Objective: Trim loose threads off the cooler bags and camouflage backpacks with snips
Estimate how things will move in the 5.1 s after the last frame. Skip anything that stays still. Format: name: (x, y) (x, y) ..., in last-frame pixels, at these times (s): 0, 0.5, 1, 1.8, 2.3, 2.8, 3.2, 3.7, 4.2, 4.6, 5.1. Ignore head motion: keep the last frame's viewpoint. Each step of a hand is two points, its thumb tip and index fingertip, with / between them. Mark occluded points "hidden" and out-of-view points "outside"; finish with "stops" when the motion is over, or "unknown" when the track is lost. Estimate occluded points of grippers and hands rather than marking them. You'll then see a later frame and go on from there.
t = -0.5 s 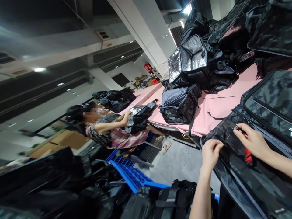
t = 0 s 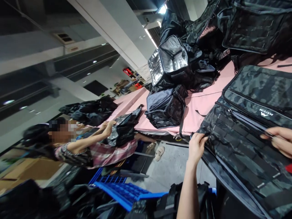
thread snips with red ribbon: (239, 133) (255, 141) (272, 150) (273, 151) (263, 162) (268, 162) (266, 163) (268, 162) (267, 161) (267, 160) (265, 159)
black camouflage backpack with webbing front: (253, 131) (261, 129) (245, 117) (245, 119) (245, 119) (245, 119) (244, 120) (245, 119) stops
left hand: (205, 137)/(207, 139) (204, 118)/(203, 118) (247, 151)/(250, 148) (233, 149)/(232, 151) (239, 153)/(240, 155) (238, 153)/(240, 153) (239, 153)/(241, 154) (245, 156)/(246, 160) (243, 159)/(247, 162) (247, 164)/(249, 163) (247, 165)/(250, 162)

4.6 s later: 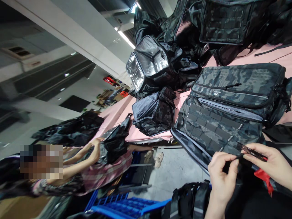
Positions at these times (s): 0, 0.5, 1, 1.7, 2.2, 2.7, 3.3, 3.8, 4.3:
thread snips with red ribbon: (253, 153) (251, 152) (253, 158) (253, 163) (252, 162) (260, 159) (254, 163) (267, 155) (257, 150)
left hand: (235, 161)/(237, 160) (235, 163)/(237, 159) (226, 155)/(225, 162) (225, 155)/(225, 161) (226, 155)/(226, 163) (226, 154)/(225, 163) (228, 154)/(227, 164) (226, 155)/(226, 167) (231, 153)/(231, 160)
right hand: (243, 156)/(239, 150) (241, 156)/(242, 159) (247, 163)/(243, 152) (252, 169)/(247, 158) (246, 167)/(242, 158) (255, 160)/(252, 154) (251, 170)/(245, 160) (260, 160)/(256, 153) (249, 153)/(248, 147)

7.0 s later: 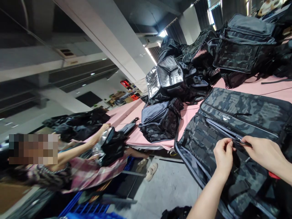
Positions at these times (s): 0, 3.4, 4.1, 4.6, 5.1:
thread snips with red ribbon: hidden (252, 134) (249, 130) (262, 125) (261, 125)
black camouflage backpack with webbing front: (237, 140) (246, 117) (241, 115) (244, 115) (245, 115)
left hand: (230, 143)/(233, 142) (232, 134)/(233, 136) (230, 133)/(233, 140) (234, 132)/(239, 130) (230, 136)/(234, 136)

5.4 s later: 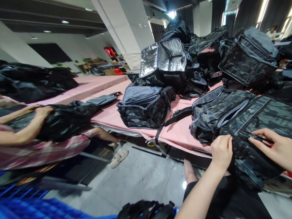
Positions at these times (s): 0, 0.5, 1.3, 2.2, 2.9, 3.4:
thread snips with red ribbon: (258, 138) (253, 140) (250, 140) (250, 132) (258, 154) (274, 152)
left hand: (230, 138)/(234, 137) (220, 138)/(221, 138) (226, 135)/(227, 138) (231, 148)/(233, 143) (222, 140)/(225, 142) (230, 144)/(232, 145)
right hand: (251, 140)/(253, 135) (250, 142)/(251, 136) (248, 144)/(249, 137) (251, 134)/(249, 135) (260, 154)/(254, 154) (271, 157)/(269, 147)

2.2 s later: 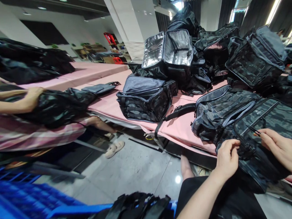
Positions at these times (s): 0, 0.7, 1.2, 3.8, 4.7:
thread snips with red ribbon: (258, 133) (263, 156) (281, 155) hidden (262, 172)
black camouflage backpack with webbing front: (246, 123) (249, 125) (250, 125) (257, 129) (255, 128)
left hand: (236, 148)/(239, 143) (227, 139)/(229, 141) (235, 144)/(237, 145) (245, 156)/(247, 152) (243, 157)/(245, 159)
right hand: (260, 136)/(256, 137) (266, 156)/(259, 156) (278, 161)/(276, 150) unknown

